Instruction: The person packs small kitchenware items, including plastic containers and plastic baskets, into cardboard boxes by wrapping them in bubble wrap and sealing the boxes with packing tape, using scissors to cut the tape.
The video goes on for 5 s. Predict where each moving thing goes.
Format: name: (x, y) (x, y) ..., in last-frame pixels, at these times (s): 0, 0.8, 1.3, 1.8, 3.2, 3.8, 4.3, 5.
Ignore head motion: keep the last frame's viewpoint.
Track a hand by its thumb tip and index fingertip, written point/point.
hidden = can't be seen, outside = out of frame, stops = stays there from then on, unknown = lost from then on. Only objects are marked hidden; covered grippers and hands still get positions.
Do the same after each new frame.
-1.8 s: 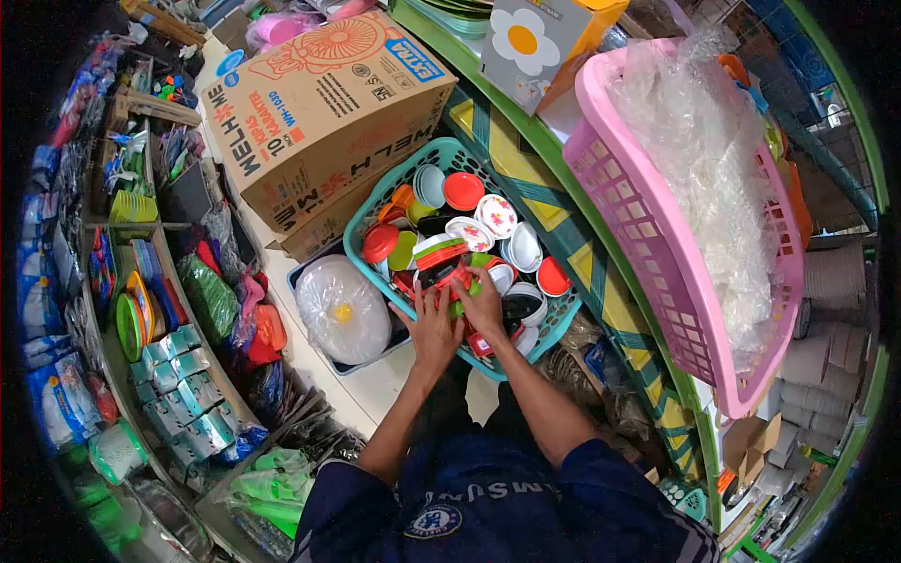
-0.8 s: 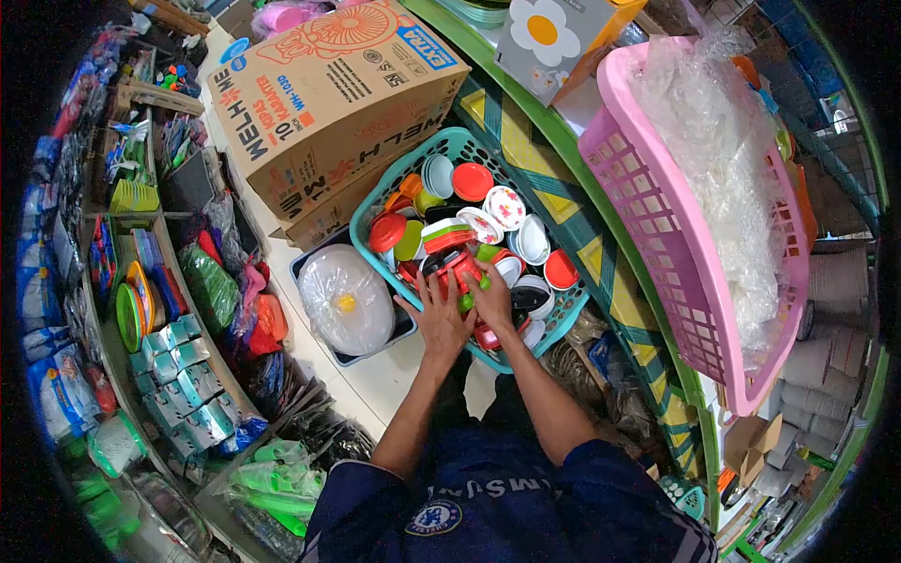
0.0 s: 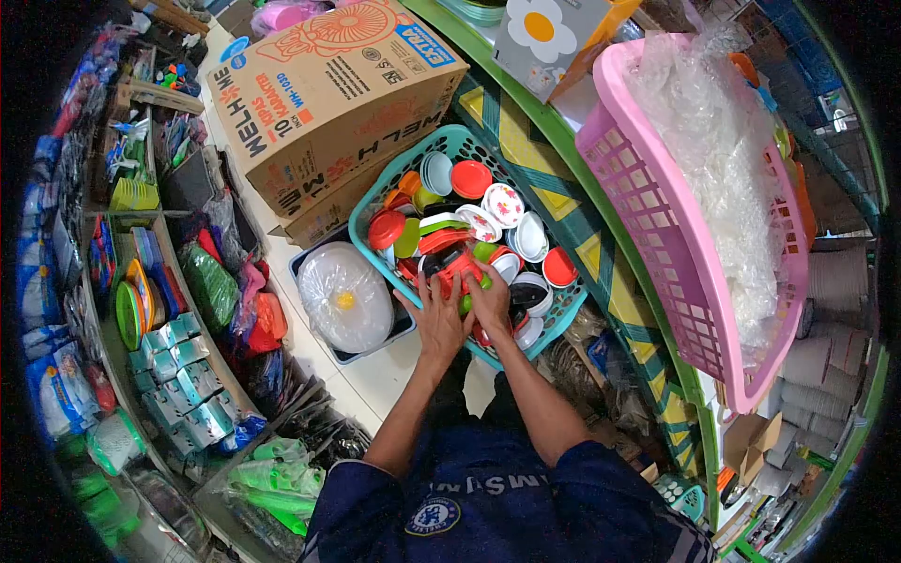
green divided plastic dish: (473, 293) (479, 288) (485, 283) (473, 287) (712, 497) (726, 516) (728, 517) (738, 496)
stack of red divided dishes: (460, 272) (460, 268) (468, 275) (455, 277) (729, 473) (747, 484) (757, 485) (751, 475)
left hand: (473, 311)/(458, 272) (469, 310)/(455, 274) (474, 302)/(461, 271) (464, 299)/(449, 266) (721, 473)/(732, 458) (765, 462)/(759, 466) (777, 468)/(767, 466) (752, 480)/(752, 469)
right hand: (464, 271)/(475, 260) (466, 275)/(476, 265) (477, 275)/(479, 266) (495, 288)/(501, 266) (710, 503)/(732, 492) (727, 514)/(734, 503) (732, 518)/(735, 503) (735, 501)/(745, 494)

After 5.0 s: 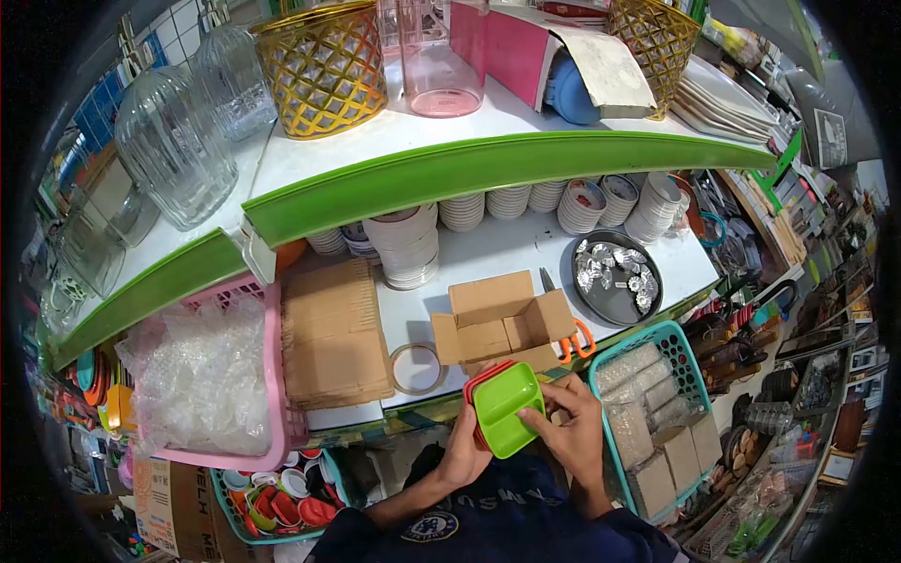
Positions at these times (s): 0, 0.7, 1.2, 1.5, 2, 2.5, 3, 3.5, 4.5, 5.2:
green divided plastic dish: (510, 408) (581, 393) (596, 379) (548, 393) (527, 397) (539, 432) (533, 402) (552, 396) (572, 393) (573, 399)
stack of red divided dishes: (479, 384) (512, 406) (514, 396) (506, 387) (518, 391) (530, 394) hidden hidden hidden hidden
round fluted metal mold: hidden hidden hidden hidden hidden hidden hidden hidden (629, 294) (601, 396)
left hand: (468, 399)/(491, 365) (462, 396)/(511, 375) (470, 394)/(521, 367) (488, 391)/(530, 371) (482, 395)/(520, 375) (518, 408)/(530, 389) (490, 405)/(518, 381) (513, 384)/(548, 374) (535, 378)/(565, 371) (544, 384)/(568, 375)
right hand: (519, 412)/(531, 382) (593, 387)/(588, 364) (609, 372)/(606, 352) (564, 391)/(567, 361) (555, 393)/(555, 363) (561, 409)/(550, 377) (558, 390)/(557, 358) (613, 339)/(616, 324) (627, 302)/(635, 289) (600, 409)/(609, 389)

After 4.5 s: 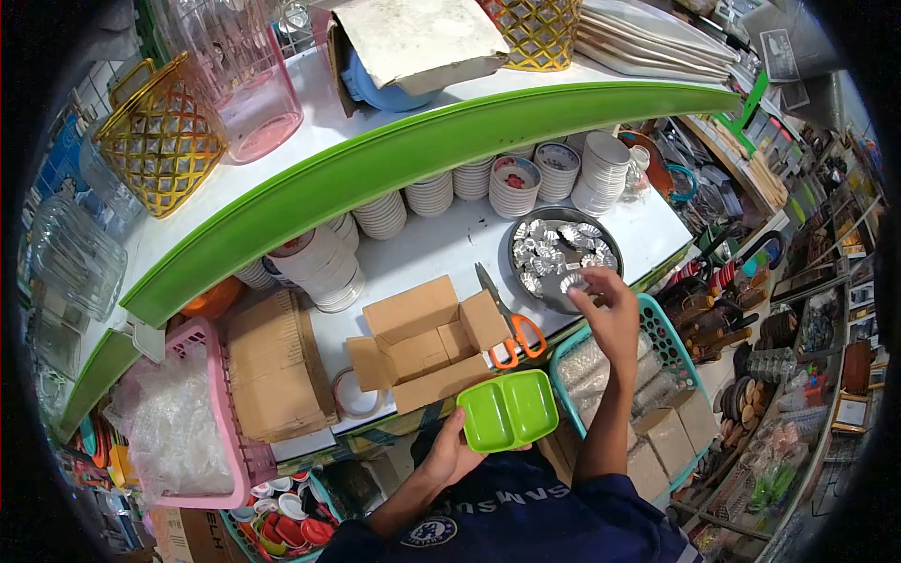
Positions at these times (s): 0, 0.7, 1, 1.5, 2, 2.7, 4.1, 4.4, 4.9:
green divided plastic dish: (507, 411) (510, 416) (516, 418) (513, 420) (515, 418) (508, 418) (527, 409) stops
round fluted metal mold: (572, 284) (536, 416) (539, 420) (538, 422) (539, 420) hidden (550, 411) stops
round fluted metal mold: hidden hidden hidden (552, 271) (560, 265) (503, 426) stops
oval fluted metal mold: hidden hidden hidden hidden hidden hidden (553, 288) (556, 288) (571, 384)
left hand: (456, 402)/(501, 383) (470, 406)/(506, 388) (468, 406)/(512, 392) (466, 409)/(507, 390) (468, 407)/(511, 390) (478, 406)/(511, 391) (485, 397)/(518, 380) stops
right hand: (570, 294)/(579, 276) (537, 429)/(545, 407) (567, 323)/(570, 316) (537, 282)/(545, 260) (550, 286)/(565, 257) (508, 448)/(494, 414) (557, 294)/(559, 278) (570, 291)/(575, 284) (583, 373)/(581, 362)

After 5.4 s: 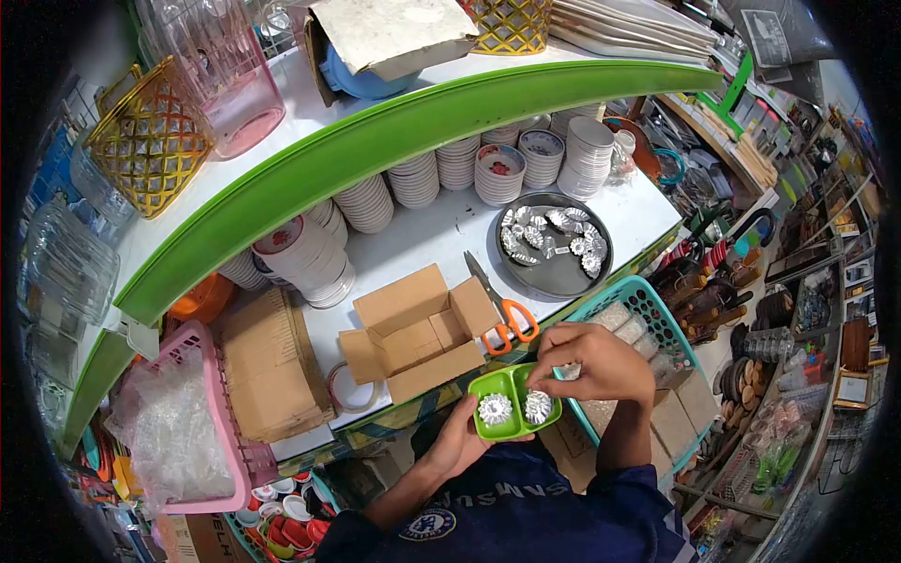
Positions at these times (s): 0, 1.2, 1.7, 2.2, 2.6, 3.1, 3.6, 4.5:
green divided plastic dish: (514, 403) (523, 395) (526, 395) (519, 396) (517, 398) (510, 404) (518, 414) (466, 391)
oval fluted metal mold: (536, 405) (545, 392) (548, 392) (541, 392) (540, 395) (535, 405) (539, 409) (491, 387)
oval fluted metal mold: (522, 258) (522, 258) (522, 258) (532, 261) (539, 315) (499, 405) (497, 418) (446, 402)
left hand: (472, 391)/(507, 376) (477, 382)/(515, 372) (483, 381)/(517, 369) (475, 383)/(512, 373) (474, 385)/(512, 374) (469, 388)/(505, 374) (472, 390)/(508, 376) (410, 382)/(457, 358)
right hand: (544, 390)/(535, 380) (597, 267)/(603, 259) (547, 272)/(548, 262) (549, 268)/(549, 264) (566, 310)/(560, 298) (516, 396)/(510, 384) (503, 405)/(492, 400) (510, 355)/(488, 321)

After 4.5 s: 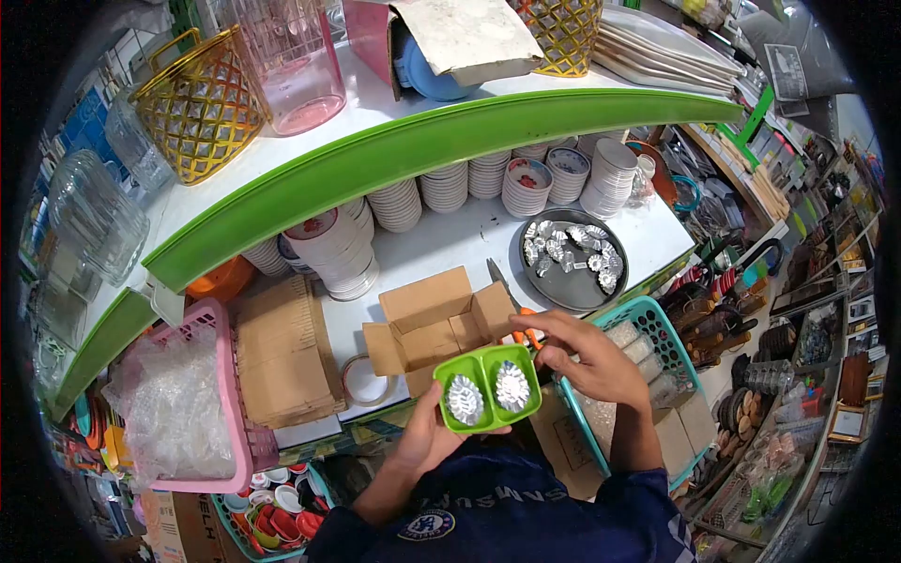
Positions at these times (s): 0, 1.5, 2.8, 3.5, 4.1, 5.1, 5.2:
green divided plastic dish: (487, 388) (429, 314) (429, 329) (431, 346) stops
stack of red divided dishes: hidden hidden (427, 301) (429, 324) (426, 320) stops
oval fluted metal mold: (511, 386) (447, 312) (444, 334) (449, 349) stops
oval fluted metal mold: (465, 398) (414, 322) (416, 341) (418, 356) stops
left hand: (435, 374)/(479, 356) (396, 325)/(395, 299) (401, 330)/(398, 301) (405, 348)/(405, 322) (392, 348)/(403, 321) (401, 341)/(408, 320) (402, 341)/(407, 320)
right hand: (535, 354)/(516, 321) (467, 299)/(451, 272) (470, 328)/(447, 294) (474, 342)/(443, 313) (468, 338)/(440, 308) (462, 349)/(438, 311) (466, 348)/(442, 308)

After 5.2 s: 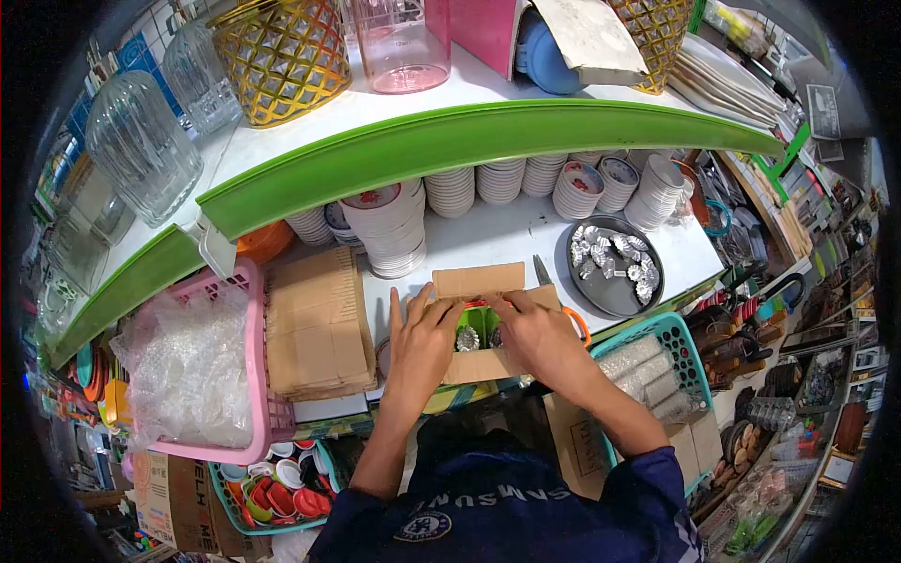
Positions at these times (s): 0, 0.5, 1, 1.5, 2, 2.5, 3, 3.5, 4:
left hand: (450, 324)/(457, 304) (440, 334)/(382, 300) (477, 363)/(462, 320) (489, 385)/(459, 321) (480, 374)/(459, 320) (474, 358)/(450, 318) (477, 356)/(432, 308) (469, 352)/(455, 328) (465, 352)/(454, 329)
right hand: (514, 338)/(496, 295) (555, 303)/(581, 255) (532, 329)/(541, 296) (512, 363)/(523, 310) (521, 374)/(519, 318) (530, 343)/(521, 333) (529, 343)/(518, 327) (522, 340)/(526, 326) (524, 339)/(532, 301)

